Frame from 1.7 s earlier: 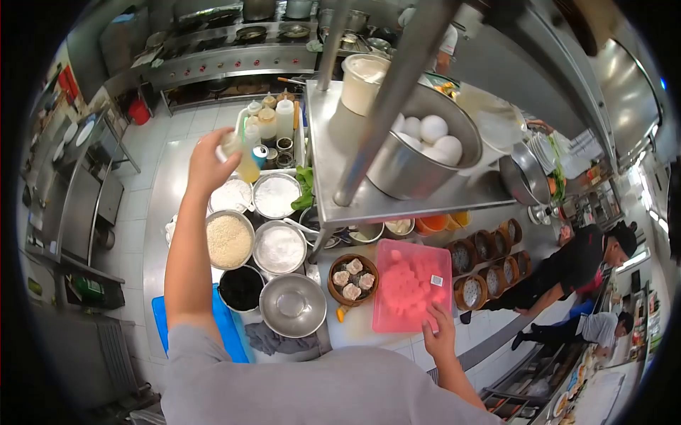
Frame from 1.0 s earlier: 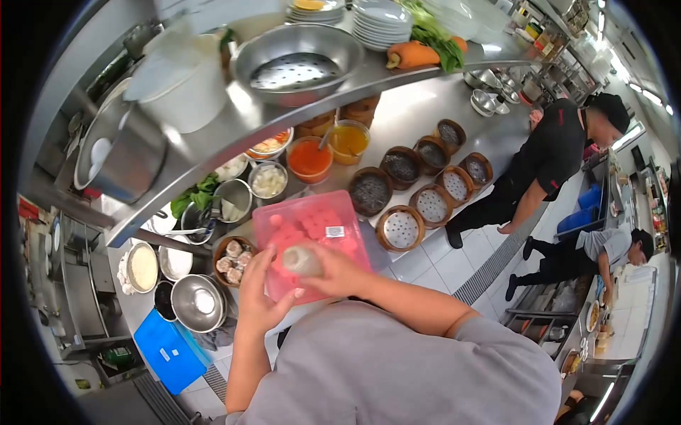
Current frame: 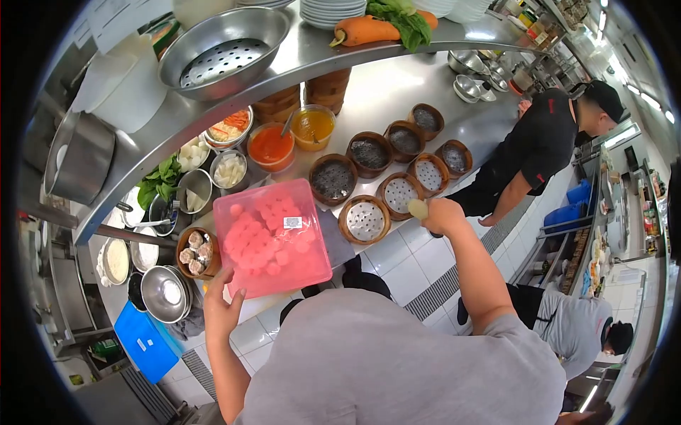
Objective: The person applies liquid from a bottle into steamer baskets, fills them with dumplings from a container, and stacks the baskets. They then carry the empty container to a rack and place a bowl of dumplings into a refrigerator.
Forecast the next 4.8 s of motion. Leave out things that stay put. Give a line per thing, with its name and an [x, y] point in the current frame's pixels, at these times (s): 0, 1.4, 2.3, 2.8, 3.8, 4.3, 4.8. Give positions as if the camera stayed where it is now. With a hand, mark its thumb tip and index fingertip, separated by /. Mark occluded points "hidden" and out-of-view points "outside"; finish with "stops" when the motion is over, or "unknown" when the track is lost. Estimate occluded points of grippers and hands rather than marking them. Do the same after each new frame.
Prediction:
squeeze bottle of oil: [419, 210] [428, 138] [265, 259] [105, 280] hidden hidden hidden
left hand: [243, 289]/[230, 267] [324, 261]/[306, 243] [256, 280]/[234, 265] [102, 285]/[95, 284] [93, 209]/[86, 209] [219, 257]/[215, 251] [331, 203]/[322, 184]
right hand: [424, 221]/[431, 209] [439, 142]/[438, 137] [278, 272]/[257, 239] [247, 262]/[235, 227] [377, 228]/[383, 207] [329, 206]/[332, 180] [342, 198]/[333, 180]

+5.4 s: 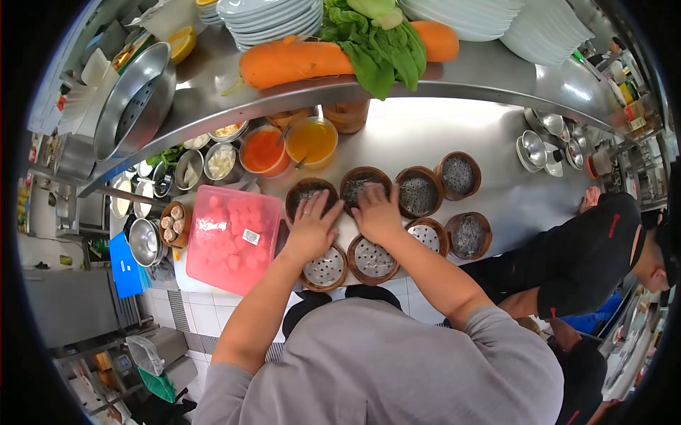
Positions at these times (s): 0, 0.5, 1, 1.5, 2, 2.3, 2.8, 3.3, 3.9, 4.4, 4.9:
left hand: [335, 227]/[334, 199] [382, 226]/[390, 202] [397, 199]/[395, 187] [398, 201]/[396, 188] [396, 201]/[394, 186] [355, 194]/[351, 177] [304, 251]/[297, 242] [312, 248]/[309, 235] [368, 240]/[365, 229] [410, 218]/[409, 214] [400, 226]/[400, 221]
right hand: [356, 206]/[365, 188] [399, 209]/[402, 187] [405, 201]/[421, 179] [438, 183]/[449, 171] [435, 189]/[446, 175] [402, 221]/[404, 201] [335, 299]/[324, 277] [349, 297]/[353, 274] [401, 269]/[423, 251] [413, 248]/[436, 230] [441, 240]/[460, 223]

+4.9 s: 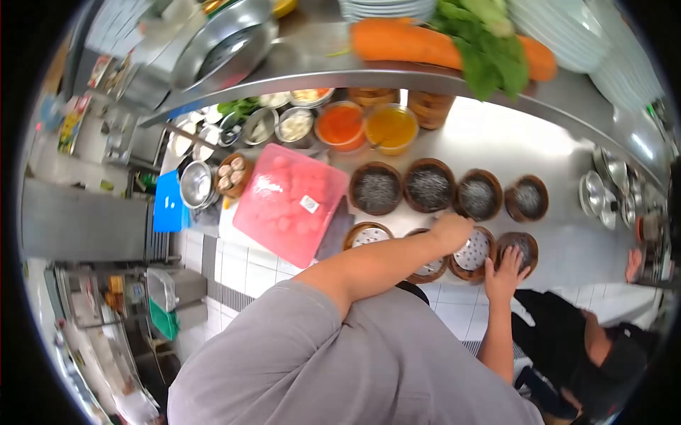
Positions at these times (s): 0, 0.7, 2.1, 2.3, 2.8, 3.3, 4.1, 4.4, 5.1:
pink plastic lid: [291, 204] [289, 206] [208, 257] [247, 255] [279, 263] [278, 275] stops
clear plastic dumpling container: [291, 207] [290, 209] [306, 202] [312, 203] [296, 218] stops
dumpling: hidden hidden hidden hidden hidden hidden [313, 233] [335, 227] [365, 182]
dumpling: hidden hidden hidden hidden hidden hidden [327, 232] [356, 231] [385, 182]
left hand: [456, 232]/[457, 227] [241, 222]/[234, 216] [186, 283]/[186, 287] [228, 275]/[224, 278] [242, 252]/[254, 247] [281, 255]/[286, 243] [305, 246]/[306, 227] [326, 229]/[335, 217] [287, 222]/[281, 214]
right hand: [489, 257]/[512, 246] [323, 253]/[330, 245] [327, 243]/[334, 232] [334, 250]/[340, 237] [324, 253]/[335, 244] [308, 243]/[307, 237] [310, 235]/[321, 218] [349, 229]/[346, 215] [334, 216]/[333, 203]

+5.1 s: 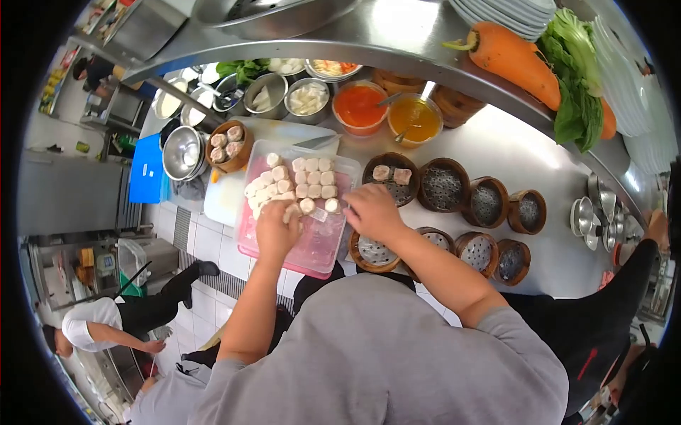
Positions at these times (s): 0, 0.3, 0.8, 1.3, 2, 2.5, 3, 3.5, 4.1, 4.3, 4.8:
dumpling: hidden hidden [300, 231] [374, 191] stops
dumpling: [332, 205] [329, 207] [337, 212] [413, 186] [400, 192] stops
clump of stuck dumplings: [314, 177] [314, 177] [314, 177] [314, 177] [314, 177] [314, 177] [312, 177] [315, 177] [281, 198] [296, 206] [301, 206]
left hand: [292, 209]/[286, 199] [305, 241]/[296, 225] [301, 237]/[301, 223] [379, 198]/[375, 177] [384, 197]/[379, 177] [336, 206]/[335, 197] [286, 245]/[280, 229] [283, 242]/[276, 226] [262, 203]/[271, 187] [279, 205]/[281, 187] [273, 197]/[285, 189]
right hand: [349, 208]/[349, 194] [332, 215]/[333, 200] [336, 220]/[330, 202] [410, 188]/[416, 172] [399, 202]/[400, 181] [382, 202]/[381, 189] [317, 183]/[326, 159] [309, 170]/[320, 161] [298, 205]/[300, 178] [297, 193]/[299, 184] [312, 187]/[300, 187]

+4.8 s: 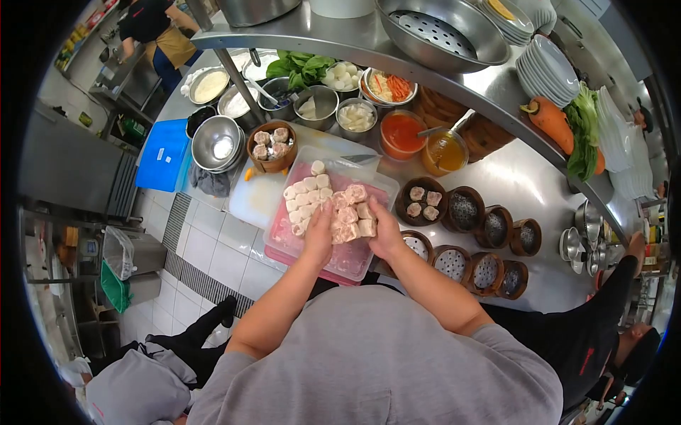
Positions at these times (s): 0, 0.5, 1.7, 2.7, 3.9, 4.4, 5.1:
clump of stuck dumplings: [350, 214] [346, 219] [350, 185] [350, 189] [350, 189] [346, 186] [365, 212]
dumpling: hidden hidden hidden [478, 216] [459, 215] stops
left hand: [328, 200]/[337, 195] [340, 200]/[347, 198] [369, 216]/[377, 205] [328, 246]/[323, 232] [334, 197]/[326, 179] [341, 181]/[337, 162] [355, 181]/[366, 184]
right hand: [370, 196]/[354, 194] [365, 198]/[360, 193] [474, 209]/[479, 194] [477, 217]/[487, 205] [460, 215]/[466, 208] [345, 186]/[346, 181] [381, 203]/[376, 191]

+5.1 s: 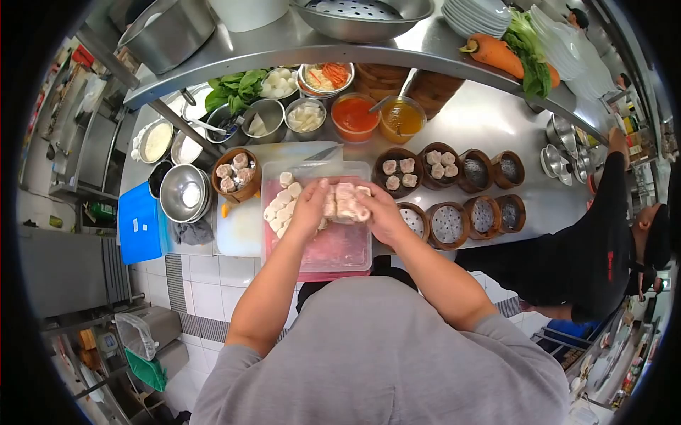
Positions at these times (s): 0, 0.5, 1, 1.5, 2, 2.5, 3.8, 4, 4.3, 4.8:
clump of stuck dumplings: [347, 203] [425, 243] [441, 240] [431, 235] [430, 230] [427, 213] [419, 235] [414, 238] [410, 235] [407, 234]
left hand: [327, 177]/[338, 176] [401, 228]/[402, 192] [421, 225]/[410, 211] [409, 228]/[404, 214] [409, 228]/[405, 220] [439, 208]/[428, 195] [424, 243]/[421, 225] [420, 248]/[416, 231] [409, 240]/[405, 228] [406, 235]/[400, 225]
right hand: [359, 188]/[350, 179] [415, 231]/[412, 211] [430, 226]/[423, 211] [421, 223]/[414, 209] [421, 212]/[424, 213] [439, 194]/[430, 197] [434, 244]/[424, 230] [428, 246]/[419, 232] [425, 241]/[420, 227] [423, 240]/[423, 224]

